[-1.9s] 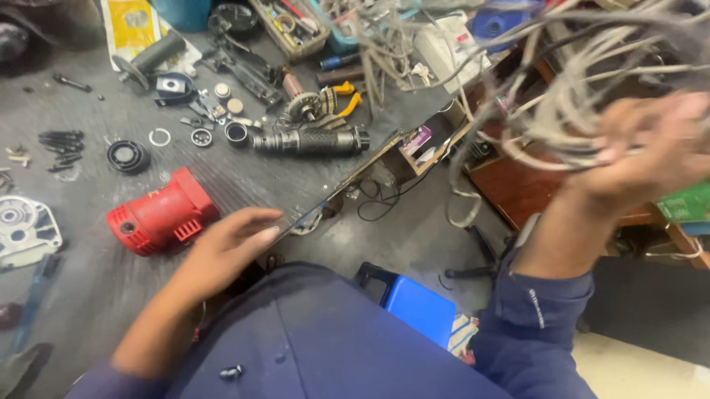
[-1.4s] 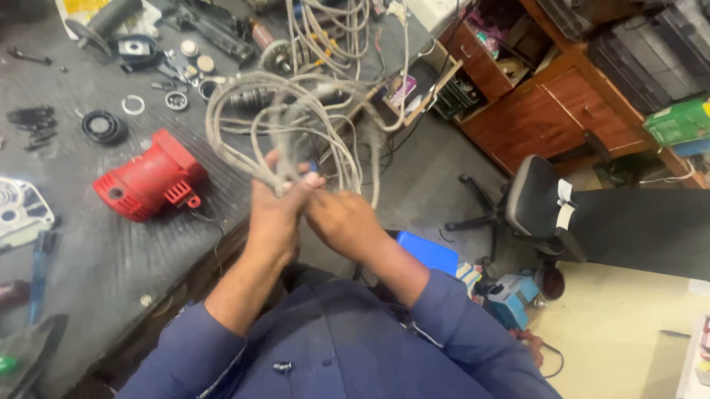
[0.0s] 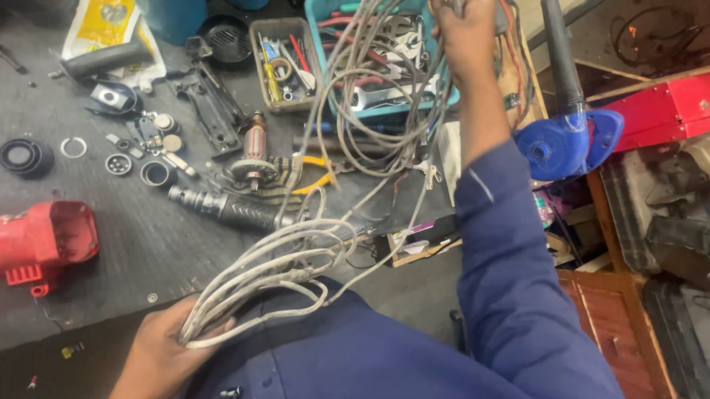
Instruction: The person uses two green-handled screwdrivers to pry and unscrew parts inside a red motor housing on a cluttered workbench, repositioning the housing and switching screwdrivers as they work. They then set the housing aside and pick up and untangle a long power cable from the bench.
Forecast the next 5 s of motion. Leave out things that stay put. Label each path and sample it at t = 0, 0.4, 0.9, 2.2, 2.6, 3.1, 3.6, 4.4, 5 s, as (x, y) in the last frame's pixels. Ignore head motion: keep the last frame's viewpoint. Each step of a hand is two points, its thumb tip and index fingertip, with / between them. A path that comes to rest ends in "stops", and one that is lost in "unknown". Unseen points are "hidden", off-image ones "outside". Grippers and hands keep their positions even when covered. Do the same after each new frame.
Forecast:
long grey power cable: (327, 205) (344, 230) outside outside outside outside outside outside outside
left hand: (224, 333)/(221, 306) (182, 360)/(184, 325) (62, 377)/(67, 351) outside/(251, 398) outside/(134, 391) outside outside outside outside
right hand: outside (513, 144)/(552, 106) outside outside outside outside/(608, 377) (555, 384)/(549, 374) outside outside

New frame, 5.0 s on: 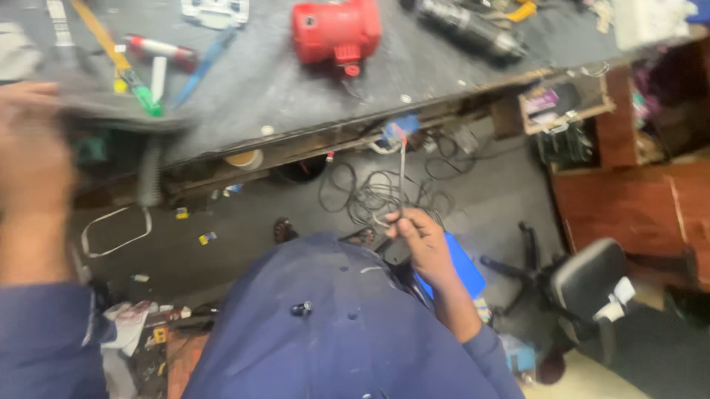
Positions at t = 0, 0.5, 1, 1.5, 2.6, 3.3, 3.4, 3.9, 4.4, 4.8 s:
long grey power cable: (397, 205) (447, 191) (481, 165) (528, 201) (553, 182) (498, 204) (491, 196) (507, 245) (540, 296) (493, 200)
grey cloth rag: (94, 113) (476, 196) (503, 206) (501, 195) (561, 194) (390, 213) (387, 211) (509, 242) (349, 280) (340, 204)
left hand: (103, 125)/(85, 122) (422, 169)/(423, 179) (468, 203)/(465, 186) (456, 181)/(479, 173) (545, 205)/(536, 183) (388, 215)/(377, 211) (384, 209)/(375, 206) (460, 246)/(472, 245) (304, 289)/(320, 262) (332, 214)/(319, 199)
right hand: (401, 220)/(391, 219) (394, 237)/(390, 240) (473, 237)/(472, 236) (540, 205)/(525, 201) (554, 191)/(561, 180) (635, 183)/(629, 184) (610, 177)/(611, 180) (530, 263)/(526, 256) (703, 297)/outside (619, 246)/(619, 265)

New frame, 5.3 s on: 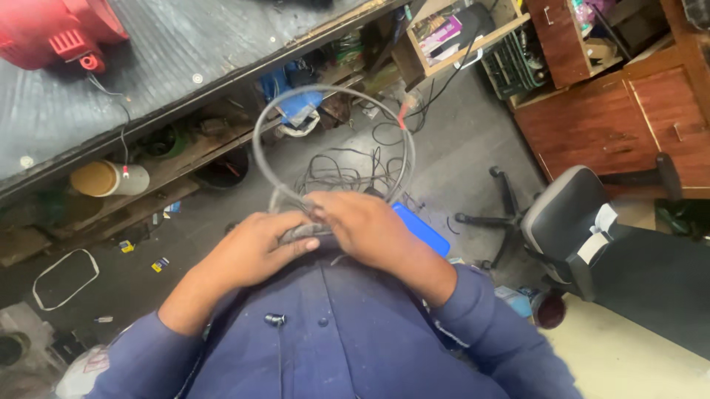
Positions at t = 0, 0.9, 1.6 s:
long grey power cable: (333, 155) (398, 321) (334, 164)
grey cloth rag: (302, 232) hidden (326, 213)
left hand: (313, 248)/(316, 226) (119, 378)/(104, 359) (326, 224)/(313, 218)
right hand: (326, 213)/(315, 194) (635, 184)/(668, 190) (336, 176)/(337, 181)

